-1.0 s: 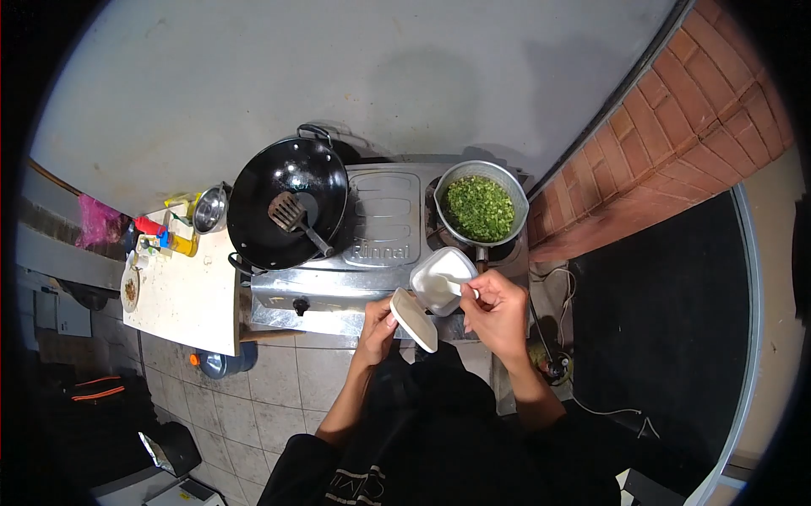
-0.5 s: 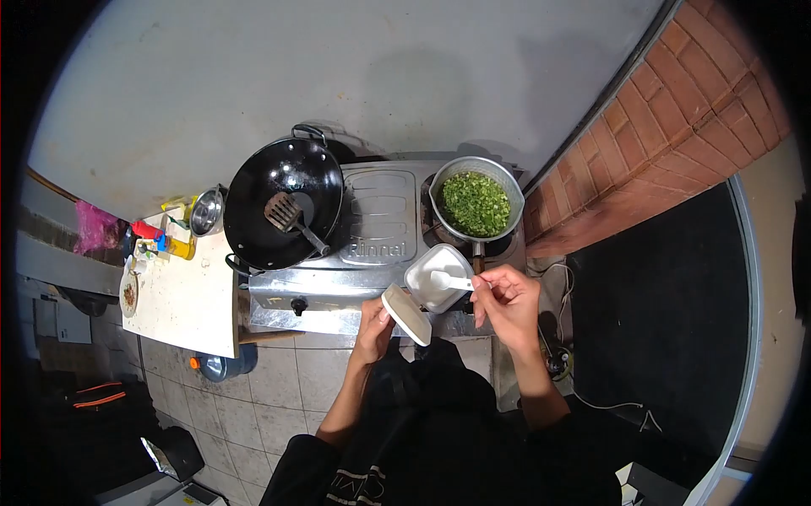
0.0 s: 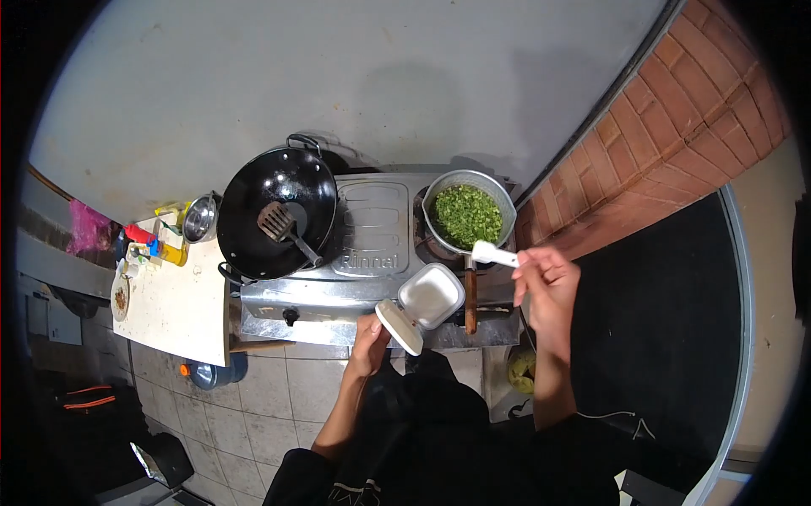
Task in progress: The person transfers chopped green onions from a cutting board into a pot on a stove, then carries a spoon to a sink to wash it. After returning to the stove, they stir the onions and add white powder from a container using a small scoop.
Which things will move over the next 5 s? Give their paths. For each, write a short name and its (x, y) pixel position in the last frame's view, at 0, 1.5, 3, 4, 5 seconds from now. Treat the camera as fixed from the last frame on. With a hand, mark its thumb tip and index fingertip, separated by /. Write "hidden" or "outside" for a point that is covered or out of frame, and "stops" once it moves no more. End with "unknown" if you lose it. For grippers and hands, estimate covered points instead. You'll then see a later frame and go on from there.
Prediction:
white seasoning container with hinged lid: (422, 305) (413, 312) (270, 361) (245, 394) (389, 323)
small white plastic scoop: (493, 254) (512, 186) (266, 360) (259, 389) (497, 234)
left hand: (375, 325)/(397, 307) (365, 335)/(385, 310) (241, 392)/(260, 358) (216, 409)/(244, 396) (338, 345)/(357, 320)
right hand: (522, 257)/(524, 257) (528, 196)/(532, 197) (276, 363)/(274, 360) (266, 397)/(266, 397) (520, 242)/(515, 247)

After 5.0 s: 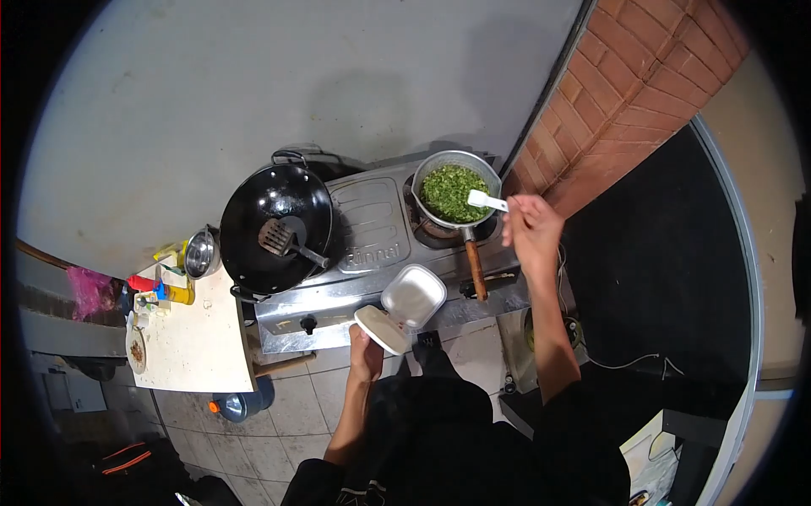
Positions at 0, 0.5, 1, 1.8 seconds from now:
white seasoning container with hinged lid: (404, 305) (394, 295) (401, 293) (277, 337)
small white plastic scoop: (485, 200) (457, 163) (484, 173) (266, 331)
left hand: (361, 335)/(373, 310) (349, 327)/(365, 304) (356, 325)/(374, 302) (259, 370)/(277, 352)
right hand: (508, 202)/(505, 207) (473, 157)/(475, 157) (508, 175)/(507, 169) (274, 331)/(274, 325)

